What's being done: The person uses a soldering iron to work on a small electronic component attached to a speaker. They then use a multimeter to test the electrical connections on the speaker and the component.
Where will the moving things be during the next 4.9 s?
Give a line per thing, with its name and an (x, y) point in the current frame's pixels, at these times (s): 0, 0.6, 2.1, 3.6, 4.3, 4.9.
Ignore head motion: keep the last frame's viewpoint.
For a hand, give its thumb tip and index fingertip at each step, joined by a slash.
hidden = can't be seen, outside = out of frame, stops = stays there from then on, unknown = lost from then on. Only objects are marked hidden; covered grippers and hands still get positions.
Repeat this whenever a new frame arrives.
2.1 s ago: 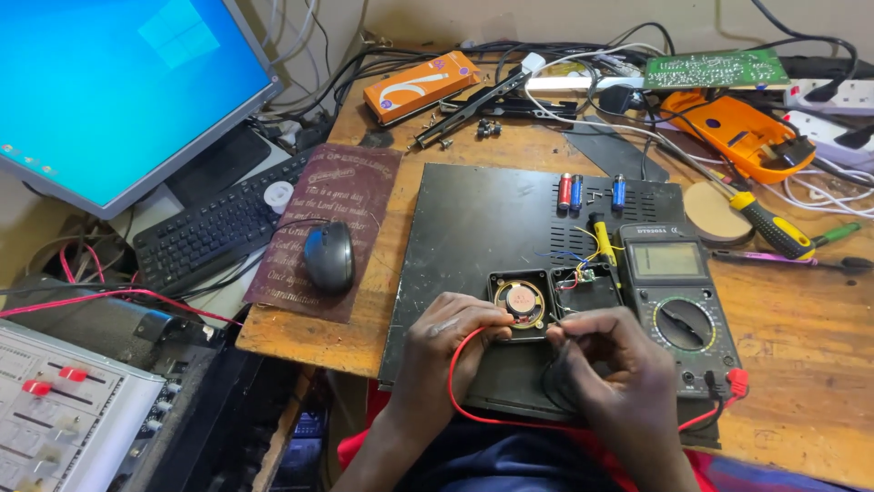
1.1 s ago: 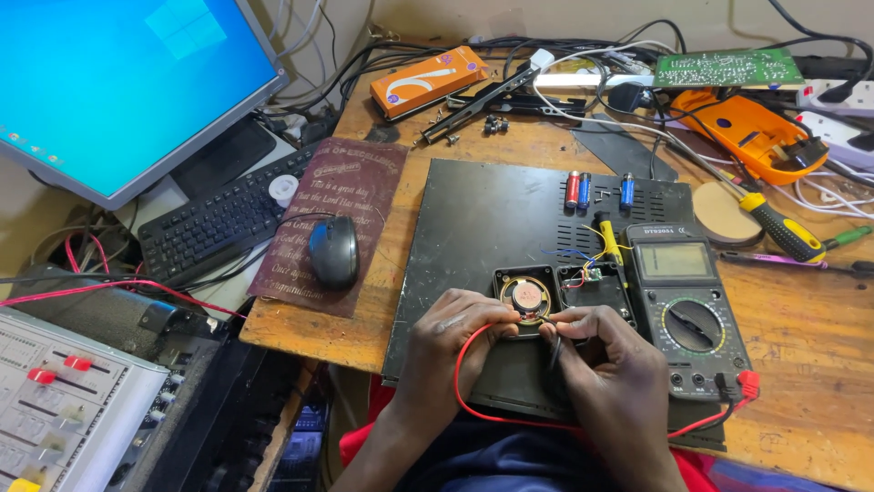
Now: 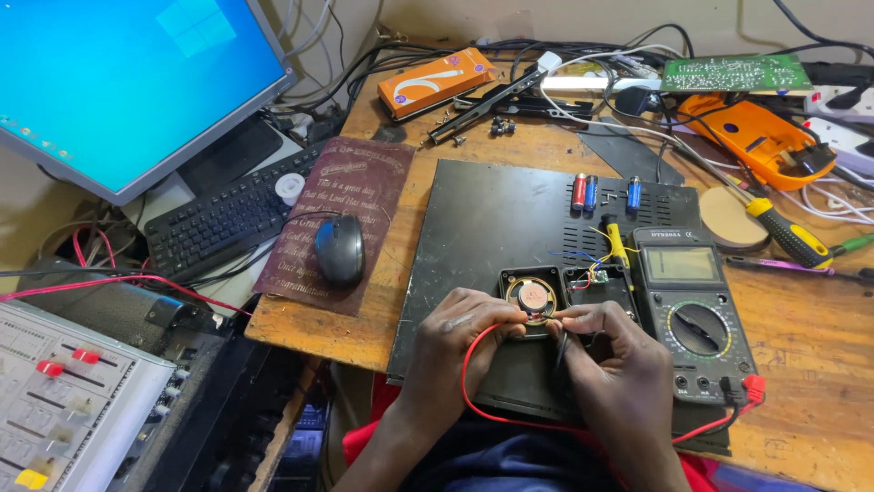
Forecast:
red multimeter test lead: (486, 331) (487, 332) (487, 331) (508, 331) (577, 284) (570, 271)
black multimeter test lead: (563, 340) (561, 339) (563, 336) (708, 314) (688, 264) (662, 287)
left hand: (518, 326)/(523, 322) (519, 324)/(522, 321) (517, 323)/(521, 320) (547, 314)/(555, 308) (564, 279)/(599, 263) (582, 267)/(594, 247)
right hand: (555, 327)/(565, 336) (555, 328)/(565, 336) (557, 327)/(562, 332) (678, 293)/(691, 284) (652, 270)/(644, 254) (632, 296)/(629, 283)

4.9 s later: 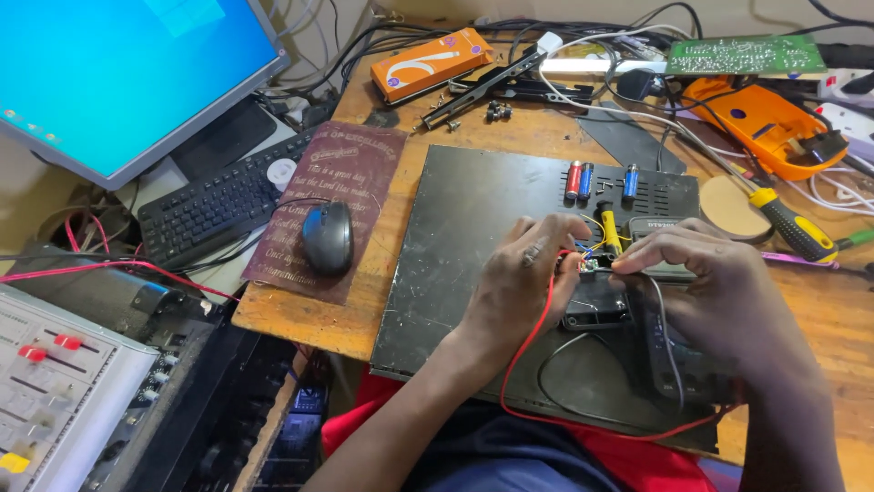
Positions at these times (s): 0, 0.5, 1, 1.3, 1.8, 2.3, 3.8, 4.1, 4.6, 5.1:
black multimeter test lead: (651, 280) (652, 277) (649, 278) (649, 281) (645, 279) (650, 276) (659, 261) stops
right hand: (620, 289)/(617, 276) (623, 282)/(615, 277) (616, 284)/(612, 278) (617, 280)/(611, 280) (611, 282)/(608, 280) (631, 284)/(615, 273) (624, 261)/(614, 256) stops

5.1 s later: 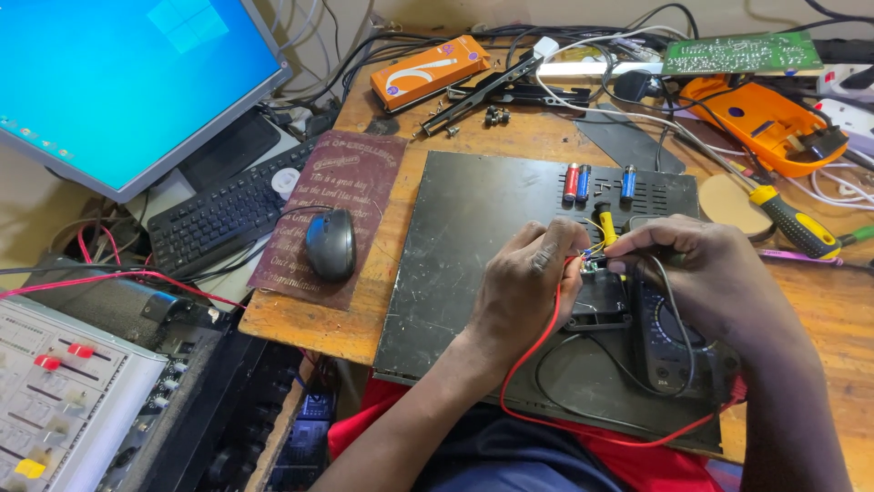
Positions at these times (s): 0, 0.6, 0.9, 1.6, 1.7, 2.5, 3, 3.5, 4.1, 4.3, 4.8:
red multimeter test lead: (564, 267) (561, 289) (562, 288) (574, 267) (574, 267) (573, 268) (555, 261) (533, 297) (541, 311) (544, 306) (543, 301)
black multimeter test lead: (654, 261) (654, 260) (654, 259) (659, 254) (659, 254) (658, 253) (685, 247) (677, 271) (664, 298) stops
left hand: (568, 262)/(579, 247) (568, 263)/(582, 250) (568, 262)/(582, 249) (580, 263)/(589, 249) (580, 263)/(588, 248) (581, 263)/(589, 249) (566, 258)/(570, 240) (550, 261)/(567, 259) (573, 282)/(565, 257) (574, 282)/(563, 261) (566, 269)/(561, 259)
right hand: (618, 262)/(610, 258) (620, 259)/(608, 256) (619, 261)/(609, 257) (618, 263)/(614, 253) (617, 262)/(615, 253) (617, 264)/(615, 255) (642, 258)/(641, 251) (639, 275)/(623, 263) (633, 291)/(600, 267) (631, 292)/(599, 268) (633, 290)/(599, 275)

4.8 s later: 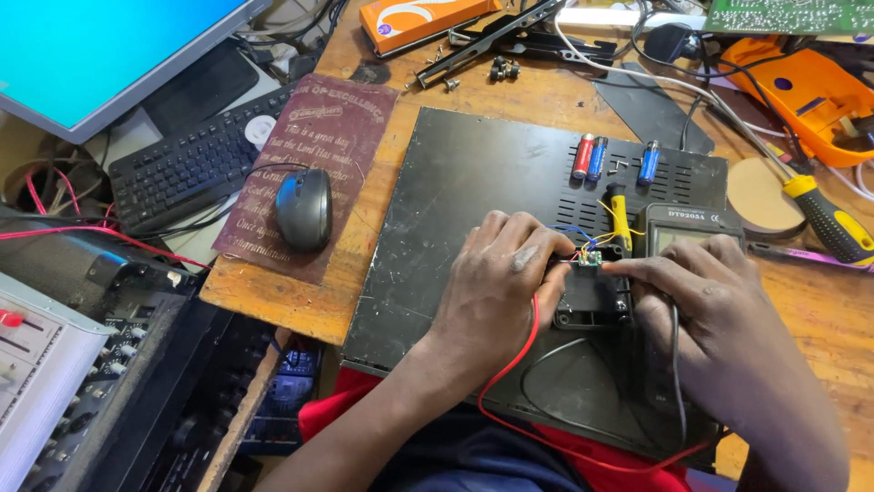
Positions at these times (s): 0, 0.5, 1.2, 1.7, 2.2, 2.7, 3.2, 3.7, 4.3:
red multimeter test lead: (535, 301) (535, 297) (529, 303) (542, 298) (559, 267) stops
black multimeter test lead: (673, 309) (676, 289) (670, 266) (660, 255) (663, 253) (660, 253) (662, 254) (661, 250) (664, 258)
left hand: (565, 265)/(562, 254) (564, 254)/(560, 250) (567, 266)/(574, 251) (564, 258)/(574, 257) (565, 266)/(574, 238) stops
right hand: (641, 295)/(603, 274) (641, 288)/(623, 269) (635, 270)/(627, 260) (631, 262)/(624, 254) (628, 259)/(626, 254) (625, 258)/(623, 255) (627, 259)/(626, 254) (623, 255)/(622, 248) (633, 263)/(623, 259)

